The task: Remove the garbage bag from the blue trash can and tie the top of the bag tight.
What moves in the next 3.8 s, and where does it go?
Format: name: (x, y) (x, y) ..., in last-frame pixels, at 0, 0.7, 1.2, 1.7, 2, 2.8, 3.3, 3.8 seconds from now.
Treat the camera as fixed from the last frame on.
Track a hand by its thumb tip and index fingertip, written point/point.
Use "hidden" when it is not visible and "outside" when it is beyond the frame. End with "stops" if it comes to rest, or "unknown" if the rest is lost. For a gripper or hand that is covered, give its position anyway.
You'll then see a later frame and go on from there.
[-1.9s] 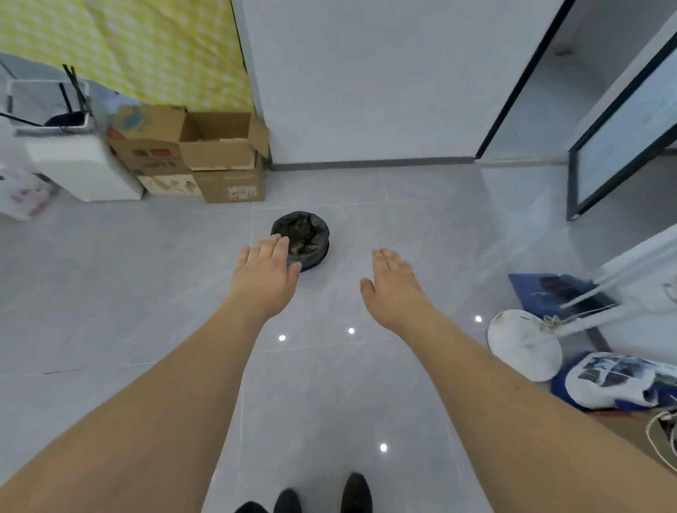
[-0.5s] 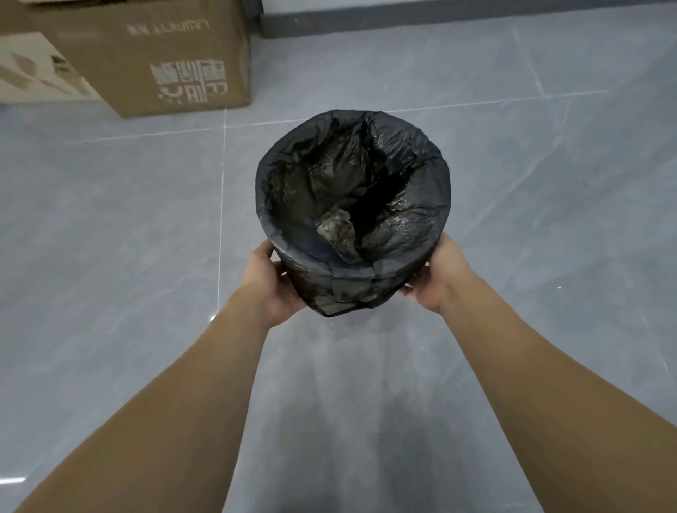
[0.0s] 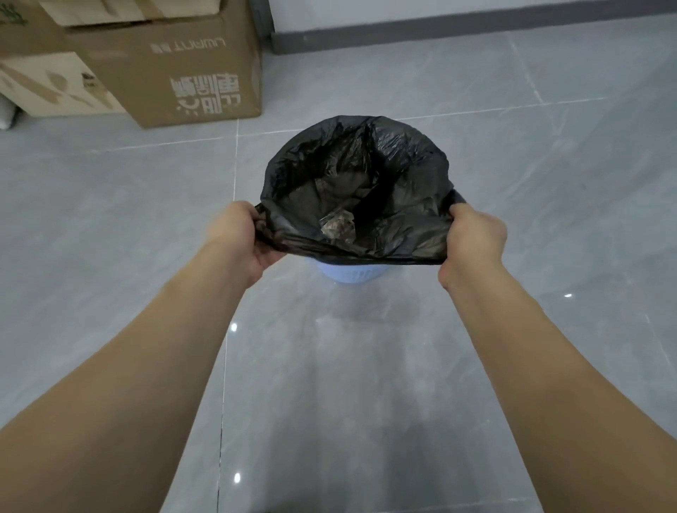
black garbage bag: (357, 196) (358, 177) (356, 185) (363, 187) (359, 219) (375, 207) (415, 194) (579, 323)
left hand: (260, 223)/(272, 216) (251, 158)/(273, 148) (273, 135)/(277, 134) (263, 139)/(261, 152) (305, 182)/(296, 171) (359, 220)/(338, 188) (355, 158)/(371, 178) (578, 295)/(597, 327)
right hand: (447, 217)/(454, 219) (480, 117)/(452, 136) (421, 132)/(416, 133) (458, 111)/(435, 121) (388, 171)/(407, 136) (423, 126)/(410, 127) (527, 76)/(524, 101) outside/(658, 220)

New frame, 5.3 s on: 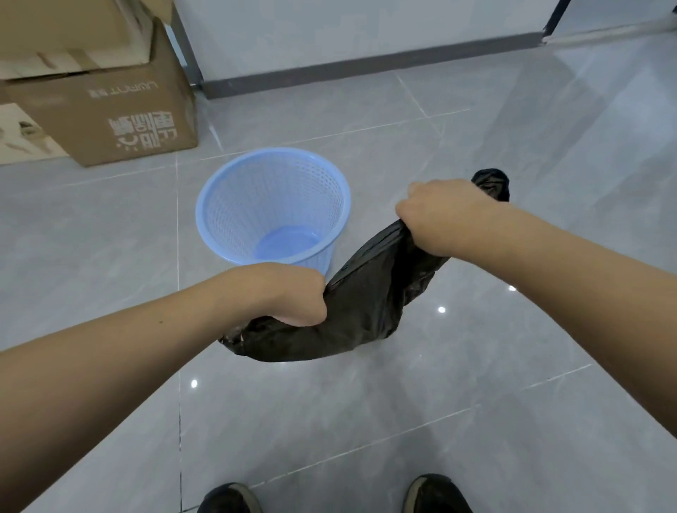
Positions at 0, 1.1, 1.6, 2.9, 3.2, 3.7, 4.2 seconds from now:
black garbage bag: (365, 296) (388, 305) (389, 326) (392, 280) (373, 286) (361, 324) (361, 319)
left hand: (306, 304)/(307, 314) (321, 307)/(334, 318) (335, 299)/(335, 315) (343, 293)/(329, 297) (334, 266)/(331, 270) (341, 275)/(343, 275) (367, 301)/(355, 275)
right hand: (414, 215)/(410, 220) (416, 296)/(425, 329) (431, 367)/(469, 384) (403, 277)/(384, 276) (375, 318)/(370, 310) (381, 298)/(384, 294) (378, 284)/(379, 287)

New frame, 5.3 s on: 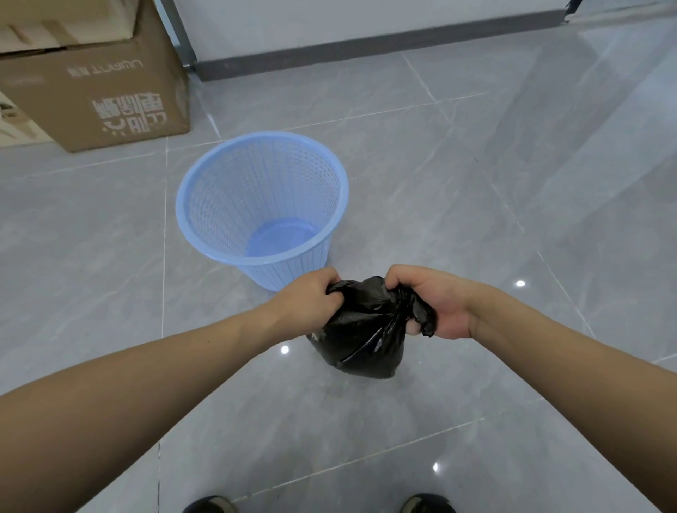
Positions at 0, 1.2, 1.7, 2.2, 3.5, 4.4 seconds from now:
black garbage bag: (365, 328) (363, 320) (367, 306) (355, 313) (361, 342) (357, 353)
left hand: (337, 292)/(339, 297) (334, 305)/(336, 291) (360, 290)/(354, 295) (313, 282)/(324, 277) (321, 311)/(289, 328) (329, 313)/(320, 329)
right hand: (382, 293)/(388, 299) (379, 278)/(375, 286) (379, 270)/(367, 283) (395, 287)/(382, 288) (396, 324)/(420, 350) (361, 349)/(363, 351)

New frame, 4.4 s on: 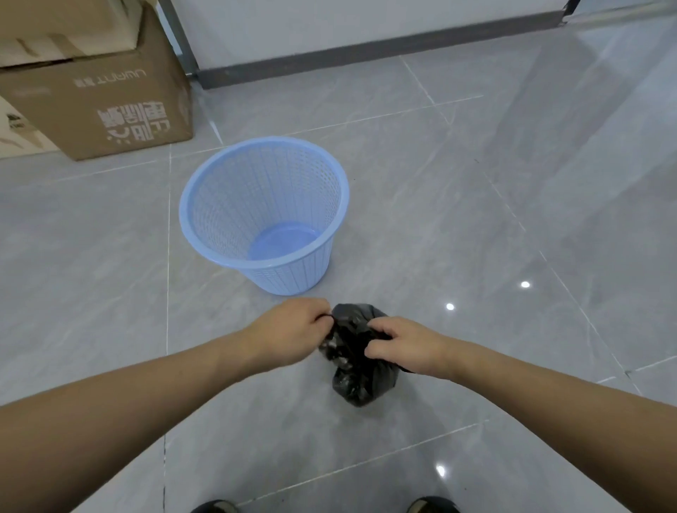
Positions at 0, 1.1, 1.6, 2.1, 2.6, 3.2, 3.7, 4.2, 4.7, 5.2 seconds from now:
black garbage bag: (360, 354) (357, 350) (364, 361) (353, 359) (356, 358) (343, 360) (353, 360) (350, 354) (342, 360) (351, 357)
left hand: (331, 315)/(322, 331) (340, 315)/(323, 300) (336, 329)/(333, 336) (324, 329)/(322, 331) (337, 338)/(336, 331) (323, 318)/(321, 321) (344, 333)/(339, 326) (307, 316)/(310, 315) (277, 353)/(274, 359) (324, 357)/(331, 330)
right hand: (363, 351)/(366, 353) (365, 315)/(360, 313) (356, 331)/(351, 337) (354, 335)/(349, 343) (355, 331)/(347, 337) (345, 324)/(335, 323) (359, 326)/(347, 333) (364, 329)/(352, 321) (378, 331)/(361, 335) (370, 357)/(361, 322)

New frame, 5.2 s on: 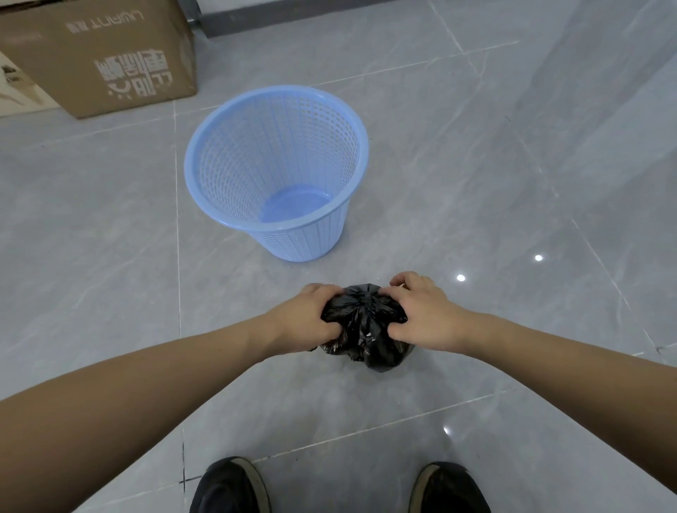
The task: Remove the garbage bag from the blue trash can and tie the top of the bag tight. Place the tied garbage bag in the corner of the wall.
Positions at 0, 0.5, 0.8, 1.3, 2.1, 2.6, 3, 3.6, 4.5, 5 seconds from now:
black garbage bag: (366, 326) (370, 310) (382, 302) (420, 294) (412, 270) (387, 119) (192, 17) hidden hidden hidden
left hand: (338, 325)/(346, 297) (339, 281)/(344, 287) (355, 268)/(363, 265) (397, 251)/(407, 252) (384, 235)/(393, 245) (330, 72)/(346, 89) outside unknown
right hand: (386, 326)/(376, 290) (399, 297)/(392, 295) (413, 279)/(406, 274) (455, 285)/(438, 276) (443, 257)/(427, 254) (428, 74)/(415, 85) outside unknown

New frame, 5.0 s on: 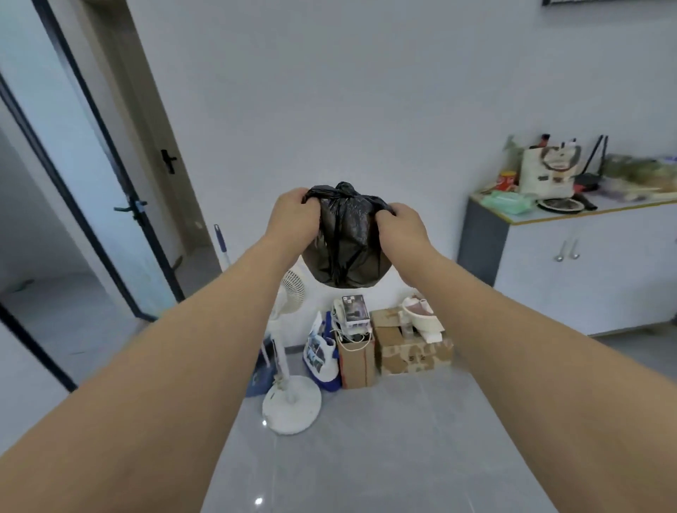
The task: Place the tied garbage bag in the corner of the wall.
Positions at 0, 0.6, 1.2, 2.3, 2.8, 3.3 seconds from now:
black garbage bag: (346, 236) (576, 226) outside outside outside outside
left hand: (310, 205)/(324, 211) (543, 189)/(569, 195) outside outside outside outside
right hand: (382, 218)/(378, 224) (634, 217)/(625, 223) outside outside outside outside

